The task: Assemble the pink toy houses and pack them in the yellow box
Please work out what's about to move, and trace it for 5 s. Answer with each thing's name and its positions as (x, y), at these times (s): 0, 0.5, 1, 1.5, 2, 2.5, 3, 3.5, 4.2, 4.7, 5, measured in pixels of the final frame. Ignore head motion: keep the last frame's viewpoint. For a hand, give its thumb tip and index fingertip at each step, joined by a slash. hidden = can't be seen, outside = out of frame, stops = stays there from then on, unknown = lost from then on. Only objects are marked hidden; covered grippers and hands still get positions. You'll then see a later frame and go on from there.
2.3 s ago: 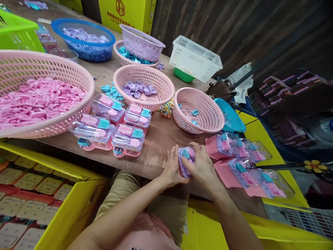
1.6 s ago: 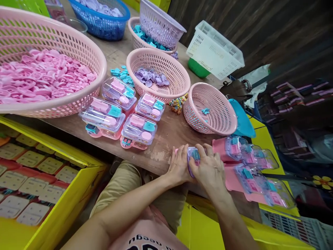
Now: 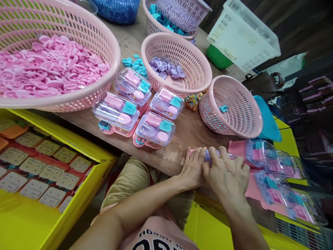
pink toy house with clear lid: (210, 158) (212, 167) (233, 175) (260, 185) stops
pink toy house with clear lid: (155, 131) (155, 131) (155, 131) (155, 131) (200, 162) (216, 171) (217, 170) (215, 170) (213, 169) (215, 171) (237, 158)
pink toy house with clear lid: (268, 190) (268, 190) (276, 199) (279, 197) stops
left hand: (213, 176)/(207, 149) (213, 187)/(206, 147) unknown
right hand: (209, 159)/(210, 154) (238, 164)/(239, 151) (274, 193)/(293, 192) (263, 193)/(275, 184) (208, 167)/(209, 151) (211, 159)/(215, 148) (216, 158)/(217, 151) (218, 163)/(220, 156) (212, 160)/(213, 155) (222, 161)/(227, 150) (245, 143)/(249, 136)

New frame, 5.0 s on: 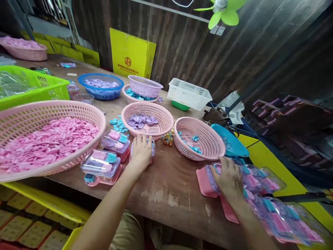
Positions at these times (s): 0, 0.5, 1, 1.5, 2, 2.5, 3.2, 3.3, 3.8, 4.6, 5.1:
pink toy house with clear lid: (143, 149) (177, 192) (183, 194) (183, 194) (179, 188) (180, 189) (218, 219) (222, 216) stops
pink toy house with clear lid: (102, 167) (102, 167) (102, 167) (102, 167) (102, 167) (102, 167) (104, 167) (107, 166) (166, 193) (183, 192) (184, 193)
left hand: (149, 153)/(151, 137) (182, 218)/(167, 171) (196, 220)/(172, 175) (195, 218)/(173, 175) (186, 200)/(174, 176) (193, 213)/(175, 176) (102, 157)/(96, 146) (106, 158)/(103, 148) (166, 215)/(156, 173) (193, 218)/(168, 174) (192, 214)/(169, 173)
right hand: (209, 165)/(211, 158) (180, 182)/(178, 170) (180, 185)/(181, 174) (180, 188)/(180, 176) (178, 190)/(178, 182) (178, 187)/(178, 179) (218, 204)/(218, 189) (222, 200)/(223, 188) (169, 181)/(171, 167) (173, 185)/(174, 174) (173, 186)/(174, 175)

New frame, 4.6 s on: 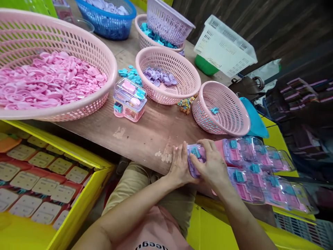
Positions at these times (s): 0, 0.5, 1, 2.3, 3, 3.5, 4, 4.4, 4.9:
pink toy house with clear lid: (196, 160) (198, 161) (198, 160) (209, 145) (213, 142) stops
pink toy house with clear lid: (130, 100) (130, 100) (130, 100) (135, 103) (181, 152) (183, 152) (183, 152) (181, 148) (181, 152)
left hand: (203, 181)/(185, 142) (205, 179)/(187, 141) (202, 177)/(188, 141) (130, 102)/(138, 81) (186, 173)/(168, 134) (190, 169)/(173, 136) (188, 170)/(175, 136) (185, 162)/(176, 137) (188, 169)/(175, 136)
right hand: (192, 153)/(195, 143) (193, 154)/(194, 144) (194, 155)/(196, 147) (212, 135)/(212, 127) (182, 149)/(183, 132) (180, 146)/(179, 135) (182, 148)/(183, 137) (180, 149)/(180, 142) (180, 146)/(179, 140)

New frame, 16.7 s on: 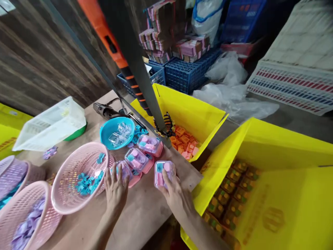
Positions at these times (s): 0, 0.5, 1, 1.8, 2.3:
pink toy house with clear lid: (123, 174) (122, 204) (134, 216) (223, 209) (220, 209)
pink toy house with clear lid: (164, 174) (162, 183) (191, 196) (238, 224) (233, 225)
left hand: (125, 176)/(121, 164) (117, 202)/(115, 192) (158, 211)/(155, 202) (230, 218)/(227, 207) (227, 215)/(225, 206)
right hand: (162, 183)/(162, 167) (157, 193)/(162, 171) (204, 223)/(200, 176) (239, 221)/(252, 228) (233, 221)/(244, 225)

